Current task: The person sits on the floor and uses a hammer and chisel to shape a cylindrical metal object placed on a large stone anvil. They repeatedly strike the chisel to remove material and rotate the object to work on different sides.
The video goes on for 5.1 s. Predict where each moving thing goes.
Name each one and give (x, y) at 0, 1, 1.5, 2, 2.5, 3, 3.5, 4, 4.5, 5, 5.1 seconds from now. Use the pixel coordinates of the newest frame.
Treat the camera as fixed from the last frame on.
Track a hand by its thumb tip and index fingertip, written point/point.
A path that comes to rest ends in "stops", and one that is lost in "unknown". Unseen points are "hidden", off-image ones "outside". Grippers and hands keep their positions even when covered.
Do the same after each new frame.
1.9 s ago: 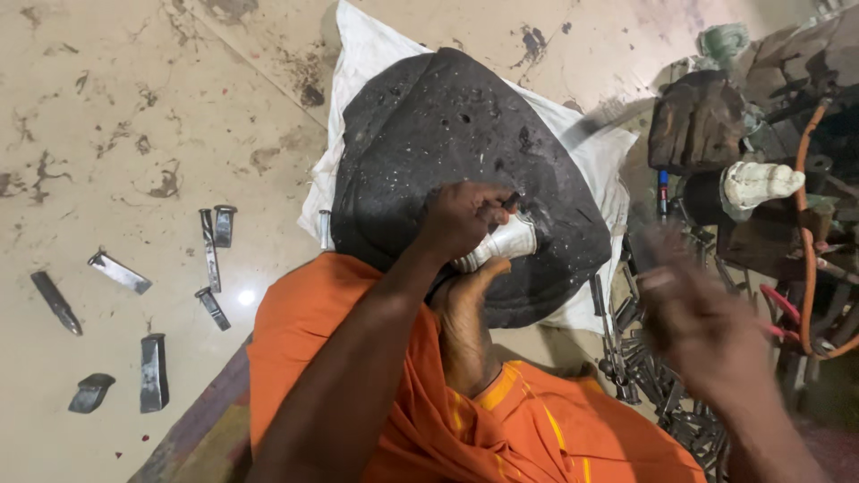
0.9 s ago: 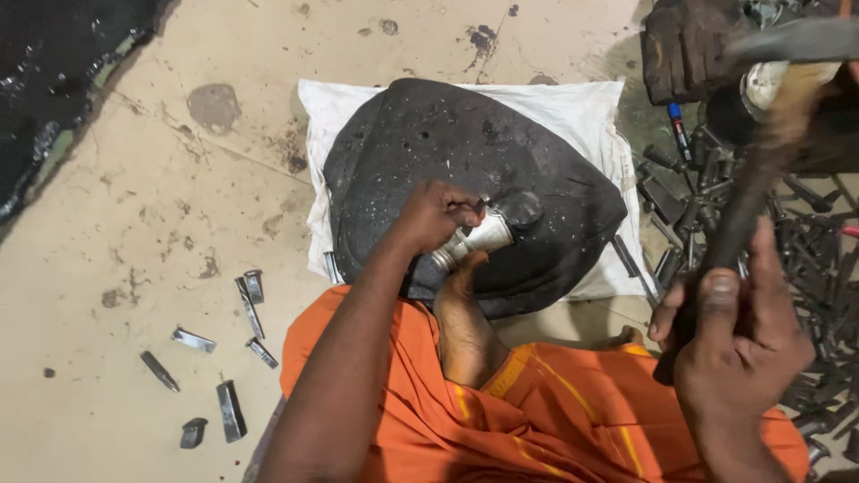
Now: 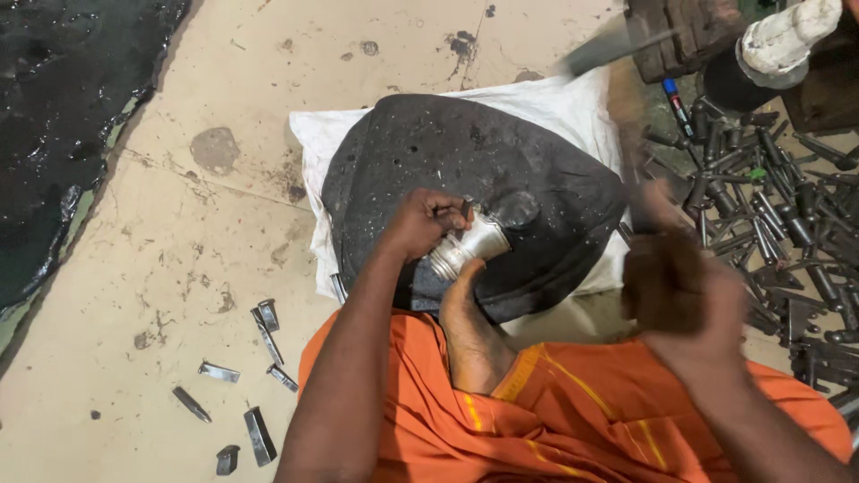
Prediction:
wooden-handled hammer: (634, 161) (623, 219) (568, 272) (542, 294) (584, 315) (577, 317) (656, 214) (612, 194) (601, 233) (529, 166) (498, 153)
small dark steel chisel: (466, 207) (477, 217) (479, 229) (482, 240) (491, 253) (452, 204) (476, 209) (476, 209) (395, 202) (418, 248) (434, 256)
left hand: (463, 220)/(467, 216) (470, 224)/(477, 218) (476, 235)/(482, 223) (477, 244)/(488, 236) (481, 262)/(494, 247) (452, 215)/(458, 207) (474, 221)/(478, 218) (473, 222)/(478, 217) (424, 208)/(425, 202) (432, 249)/(427, 244) (437, 254)/(434, 249)
right hand: (626, 258)/(617, 214) (619, 305)/(613, 245) (587, 330)/(590, 289) (577, 357)/(589, 318) (587, 368)/(600, 334) (581, 375)/(595, 337) (652, 302)/(664, 253) (613, 277)/(607, 228) (588, 296)/(594, 272) (496, 224)/(525, 216) (487, 212)/(516, 199)

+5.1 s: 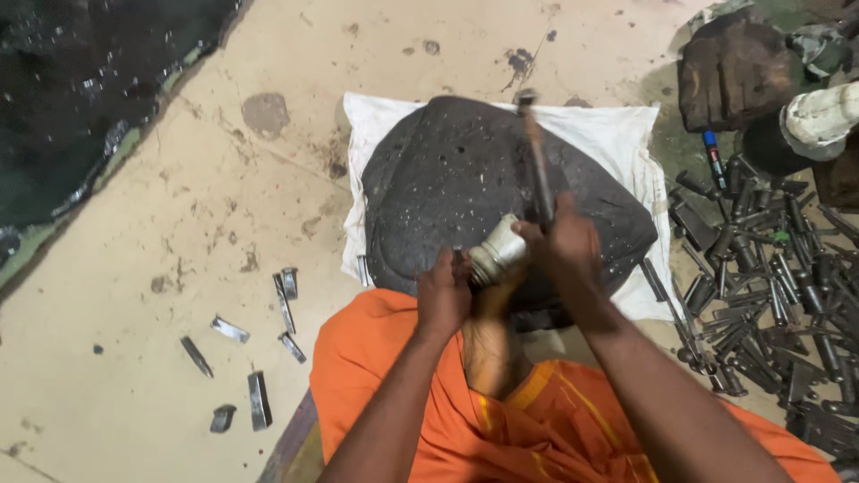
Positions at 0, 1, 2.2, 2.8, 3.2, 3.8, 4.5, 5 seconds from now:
wooden-handled hammer: (540, 172) (630, 176) (699, 149) (711, 214) (612, 278) (609, 297) (629, 327) (642, 320)
small dark steel chisel: (458, 259) (514, 205) (532, 208) (540, 219) (544, 226) (542, 241) (551, 261) (504, 198)
ridged silver cylindrical workpiece: (497, 251) (478, 255) stops
left hand: (462, 257)/(458, 252) (516, 223)/(518, 209) (530, 222)/(538, 209) (531, 225)/(542, 209) (537, 235)/(543, 219) (543, 250)/(546, 235) (540, 268)/(550, 259) (507, 216)/(515, 209)
right hand: (518, 226)/(548, 219) (640, 243)/(642, 193) (689, 232)/(690, 178) (679, 291)/(682, 251) (650, 324)/(656, 279) (632, 361)/(646, 316) (619, 384)/(638, 346) (633, 381)/(655, 341)

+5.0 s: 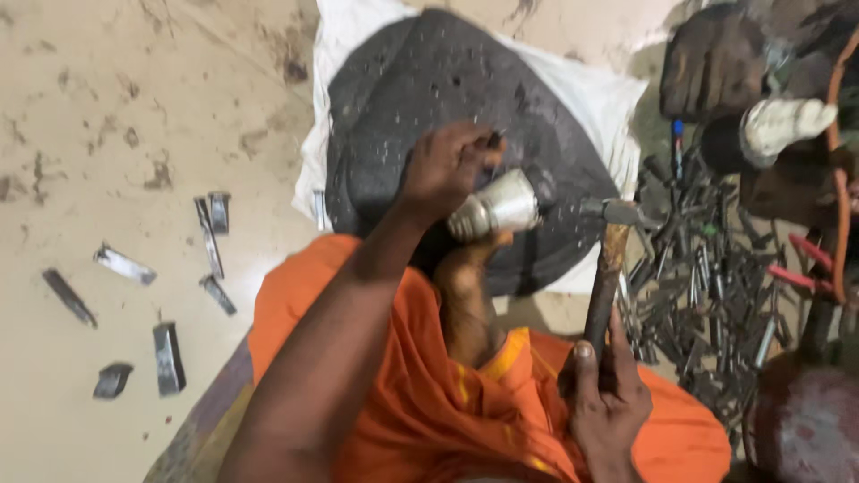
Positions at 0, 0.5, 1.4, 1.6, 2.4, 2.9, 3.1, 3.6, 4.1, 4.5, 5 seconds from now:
wooden-handled hammer: (604, 293) (610, 251) (565, 167) (562, 140) (612, 134) (632, 197) (587, 225) (712, 225) (609, 262) (675, 290) (616, 296)
small dark steel chisel: (491, 145) (515, 184) (446, 168) (451, 171) (496, 158) (512, 170) (509, 173) (521, 186) (525, 199) (530, 208) (529, 220)
left hand: (491, 165)/(500, 159) (512, 190)/(514, 182) (454, 172)/(449, 170) (453, 172)/(448, 171) (497, 173)/(502, 167) (505, 179)/(514, 173) (508, 179)/(512, 177) (519, 194)/(520, 178) (525, 206)/(529, 193) (517, 203)/(528, 195) (519, 222)/(529, 212)
right hand: (586, 349)/(612, 314) (612, 309)/(631, 262) (521, 204)/(549, 207) (527, 183)/(562, 190) (615, 204)/(626, 155) (633, 241)/(640, 196) (629, 275)/(636, 228) (660, 291)/(685, 246) (615, 311)/(630, 274) (625, 328)/(653, 293) (591, 338)/(620, 307)

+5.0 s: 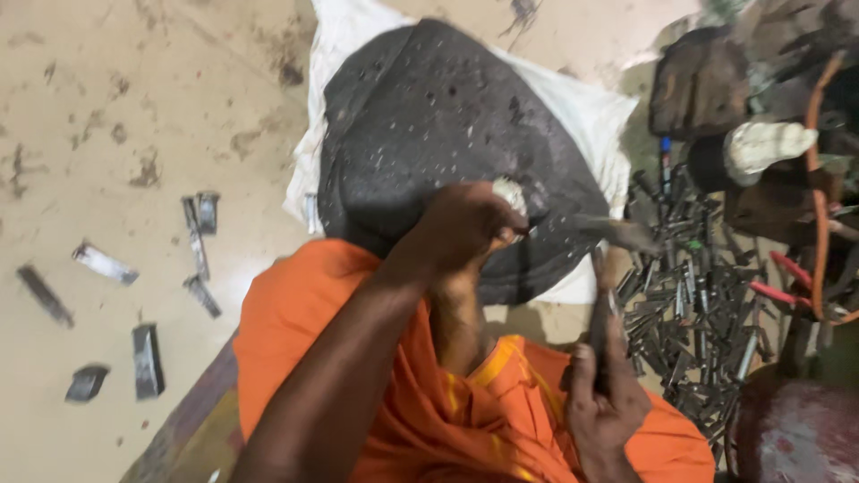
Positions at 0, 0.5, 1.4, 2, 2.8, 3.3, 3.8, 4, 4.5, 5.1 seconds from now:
wooden-handled hammer: (601, 306) (609, 283) (651, 218) (678, 223) (614, 300) (605, 285) (562, 195) (549, 159) (526, 148) (580, 182)
small dark steel chisel: (518, 229) (497, 172) (501, 180) (515, 192) (521, 224) (476, 165) (463, 160) (447, 146) (462, 162) (476, 175)
ridged silver cylindrical workpiece: (506, 205) (506, 205) (506, 205) (506, 205) (506, 205) (506, 205) (492, 207) (483, 198) (474, 211) (490, 209)
left hand: (508, 231)/(519, 222) (494, 178)/(502, 166) (497, 191)/(503, 183) (513, 196)/(512, 183) (506, 230)/(520, 214) (482, 186)/(483, 171) (466, 170)/(466, 167) (458, 155)/(461, 154) (466, 175)/(466, 167) (478, 185)/(481, 174)
right hand: (577, 348)/(605, 318) (592, 342)/(619, 308) (631, 266)/(644, 214) (661, 294)/(689, 248) (592, 349)/(622, 319) (574, 330)/(583, 314) (523, 218)/(535, 222) (511, 191)/(536, 188) (505, 192)/(529, 190) (584, 245)/(585, 203)

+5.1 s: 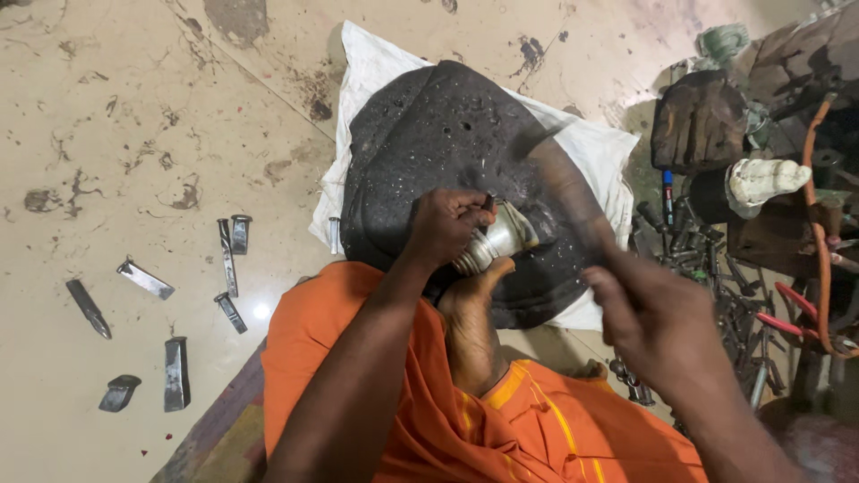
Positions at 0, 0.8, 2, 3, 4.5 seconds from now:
wooden-handled hammer: (588, 215) (615, 263) (614, 343) (636, 275) (575, 335)
small dark steel chisel: (487, 205) (507, 223) (522, 256) (496, 205) (526, 256)
left hand: (490, 215)/(492, 205) (503, 217)/(508, 213) (512, 264)/(527, 250) (496, 217)/(498, 210) (514, 273)/(532, 254)
right hand: (592, 273)/(592, 234) (615, 315)/(632, 270) (597, 371)/(626, 341) (626, 348)/(651, 305) (566, 376)/(587, 346)

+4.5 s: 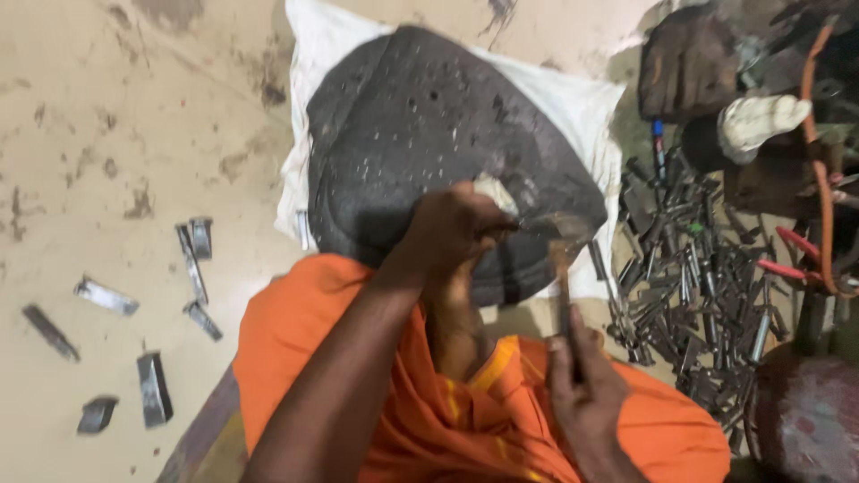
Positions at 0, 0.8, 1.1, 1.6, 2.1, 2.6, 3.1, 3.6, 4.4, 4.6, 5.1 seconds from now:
wooden-handled hammer: (564, 302) (564, 193) (535, 145) (581, 187) (563, 261) (602, 292) (594, 300) (529, 327) (485, 306) (479, 306) (466, 300)
small dark steel chisel: (507, 225) (458, 174) (428, 156) (462, 171) (483, 203) (497, 216) (509, 228) (395, 155) (312, 178) (363, 193) hidden
ridged silver cylindrical workpiece: (491, 201) (483, 207) (472, 205) (485, 213) (485, 213) (485, 213) (485, 213) (485, 213) (485, 213) (485, 213) (478, 206)
left hand: (496, 245)/(513, 223) (462, 180)/(459, 173) (441, 161)/(443, 170) (471, 183)/(472, 177) (486, 208)/(486, 202) (494, 223)/(507, 209) (501, 236)/(511, 224) (404, 163)/(390, 156) (325, 190)/(301, 154) (397, 217)/(354, 168) (431, 214)/(390, 175)
right hand: (558, 345)/(577, 312) (517, 226)/(539, 219) (499, 198)/(533, 201) (548, 238)/(563, 235) (565, 321)/(569, 274) (589, 336)/(620, 297) (579, 349)/(607, 311) (529, 339)/(527, 318) (487, 321)/(487, 289) (481, 318)/(480, 283) (468, 311)/(469, 278)

